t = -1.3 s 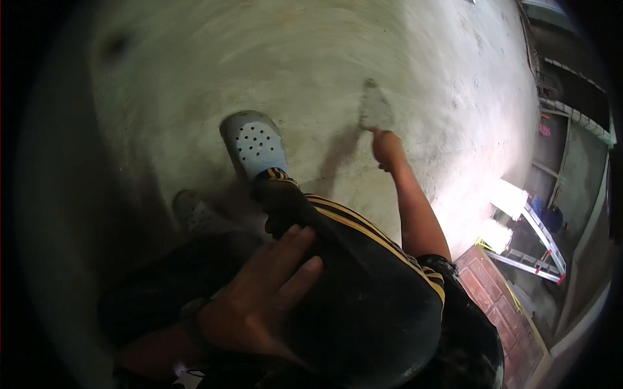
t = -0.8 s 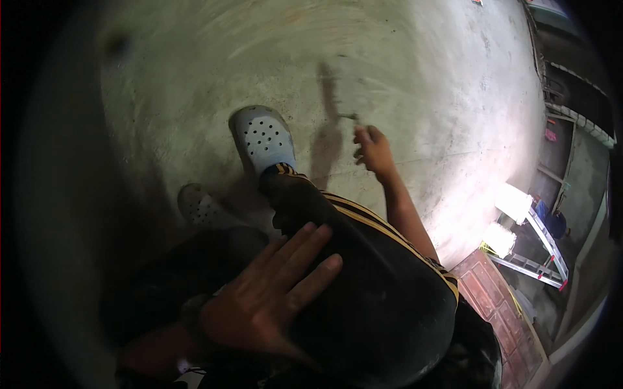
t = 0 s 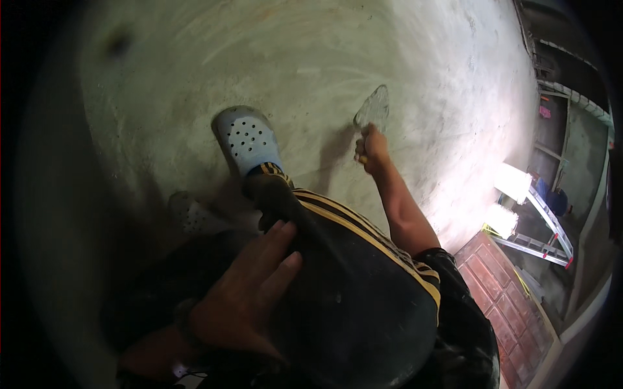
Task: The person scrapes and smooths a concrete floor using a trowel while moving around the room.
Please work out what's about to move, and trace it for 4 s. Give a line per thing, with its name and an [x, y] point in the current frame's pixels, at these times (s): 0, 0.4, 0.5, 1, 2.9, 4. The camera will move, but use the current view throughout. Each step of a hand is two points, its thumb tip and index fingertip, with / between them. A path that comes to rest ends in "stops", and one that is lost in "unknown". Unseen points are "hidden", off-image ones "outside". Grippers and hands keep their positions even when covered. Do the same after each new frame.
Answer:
pointed metal trowel: [373, 114] [355, 101] [338, 98] [419, 96] [388, 133] [377, 132]
left hand: [305, 353]/[299, 253] [295, 359]/[287, 256] [296, 356]/[288, 252] [317, 346]/[313, 251] [318, 340]/[314, 237] [310, 331]/[305, 225]
right hand: [369, 123]/[361, 132] [346, 113]/[337, 125] [331, 114]/[322, 130] [417, 102]/[411, 113] [384, 150]/[387, 163] [370, 149]/[373, 164]

